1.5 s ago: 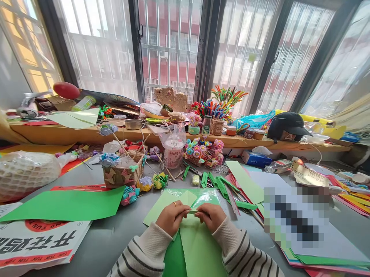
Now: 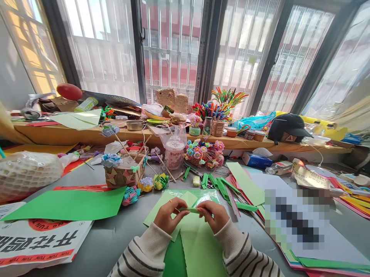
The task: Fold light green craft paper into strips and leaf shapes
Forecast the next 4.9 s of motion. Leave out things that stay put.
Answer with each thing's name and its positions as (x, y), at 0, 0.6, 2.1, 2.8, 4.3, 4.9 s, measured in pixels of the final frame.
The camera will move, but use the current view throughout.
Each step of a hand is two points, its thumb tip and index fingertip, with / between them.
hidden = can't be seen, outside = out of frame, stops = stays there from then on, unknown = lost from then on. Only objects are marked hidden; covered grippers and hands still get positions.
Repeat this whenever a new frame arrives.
folded light green paper strip: (191, 210) (192, 208) (191, 211) (191, 215) (195, 231) (195, 232)
left hand: (188, 211)/(187, 210) (186, 210)/(183, 212) (187, 209)/(185, 200) (188, 209)/(183, 199) (196, 219)/(189, 199) (195, 219)/(189, 199)
right hand: (199, 208)/(196, 212) (200, 212)/(200, 212) (198, 216)/(198, 213) (195, 212)/(196, 216) stops

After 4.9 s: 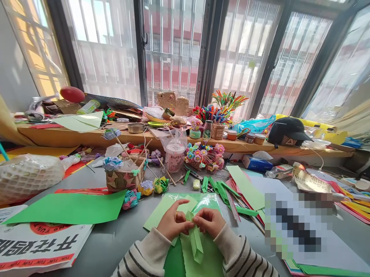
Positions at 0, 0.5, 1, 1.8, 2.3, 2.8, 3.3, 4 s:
folded light green paper strip: (195, 237) (196, 243) (197, 240) (189, 217) stops
left hand: (195, 224)/(189, 203) (196, 228)/(191, 204) (197, 226)/(191, 205) (192, 215)/(183, 199) (191, 212)/(182, 199) (188, 211)/(181, 200) (188, 211)/(182, 201) (190, 215)/(187, 209)
right hand: (193, 218)/(196, 223) (194, 216)/(197, 223) (192, 217)/(197, 223) (193, 217)/(195, 230) (195, 216)/(197, 221) (200, 210)/(200, 218) (200, 212)/(196, 209) (196, 216)/(195, 214)

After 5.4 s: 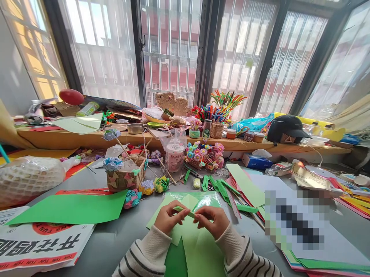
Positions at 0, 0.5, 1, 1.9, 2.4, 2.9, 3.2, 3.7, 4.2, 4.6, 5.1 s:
folded light green paper strip: (187, 212) (192, 213) (194, 213) (206, 186) stops
small light green paper rectangle: (188, 202) (188, 202) (188, 202) (188, 202) (188, 202) (188, 202) (188, 202) (188, 202) (182, 211) stops
left hand: (190, 211)/(187, 214) (188, 208)/(187, 212) (187, 208)/(185, 213) (188, 209)/(188, 210) (195, 237)/(192, 216) (195, 232)/(190, 219) (195, 238)/(190, 217) (193, 226)/(188, 208) (177, 210)/(173, 198) (185, 217)/(175, 203) (182, 216)/(176, 205)
right hand: (195, 216)/(193, 219) (198, 213)/(202, 218) (201, 215)/(207, 219) (217, 197)/(214, 195) (211, 208)/(206, 201) (212, 207)/(209, 196) (211, 206)/(208, 203) (203, 229)/(204, 211) (209, 215)/(212, 211) (213, 207)/(214, 198) (206, 206)/(208, 198)

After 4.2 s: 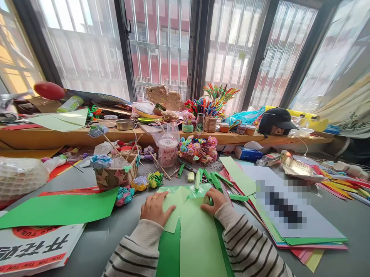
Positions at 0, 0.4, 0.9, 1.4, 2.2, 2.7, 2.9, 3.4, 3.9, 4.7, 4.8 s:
small light green paper rectangle: (175, 205) (174, 204) (175, 206) (175, 205) (185, 201) (186, 200) (185, 203) (186, 204) stops
left hand: (171, 205)/(167, 193) (179, 210)/(169, 198) (176, 210)/(170, 200) (176, 213)/(170, 198) (180, 197)/(178, 198) (185, 204)/(183, 206) (183, 201)/(182, 203) stops
right hand: (202, 207)/(206, 203) (207, 199)/(208, 190) (199, 199)/(201, 191) (199, 201)/(200, 193) (196, 197)/(198, 201) (197, 200)/(194, 197) (197, 200)/(193, 199) (193, 207)/(190, 200) (192, 205)/(191, 202) stops

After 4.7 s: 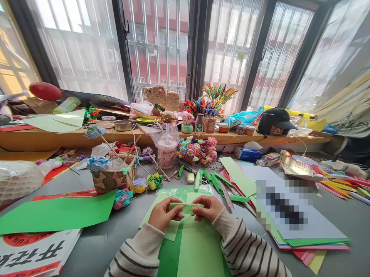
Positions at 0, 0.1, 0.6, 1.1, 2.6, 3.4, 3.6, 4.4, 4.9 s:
left hand: (185, 206)/(181, 204) (185, 206)/(181, 204) (189, 210)/(186, 208) (189, 209)/(186, 211) (183, 207)/(187, 208) (183, 207)/(188, 208) (181, 206)/(186, 206) (178, 204)/(181, 205) (175, 203)/(178, 203)
right hand: (192, 209)/(193, 205) (193, 209)/(193, 205) (190, 209)/(190, 211) (189, 210)/(190, 213) (193, 204)/(191, 209) (192, 204)/(190, 209) (193, 202)/(191, 208) stops

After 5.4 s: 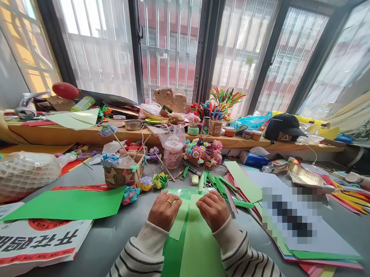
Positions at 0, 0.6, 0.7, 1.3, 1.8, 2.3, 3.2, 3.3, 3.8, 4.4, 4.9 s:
small light green paper rectangle: (189, 205) (188, 205) (189, 205) (190, 208) (190, 211) (190, 209) (192, 207) (192, 207) (190, 208) (190, 205) (192, 194)
left hand: (180, 202)/(183, 203) (179, 200)/(182, 201) (178, 200)/(182, 201) (186, 205)/(190, 209) (187, 206)/(191, 208) (187, 206)/(191, 208) (186, 204)/(188, 205) (186, 203)/(188, 205) (185, 205)/(189, 207) (178, 200)/(181, 202) (183, 198)/(184, 197)

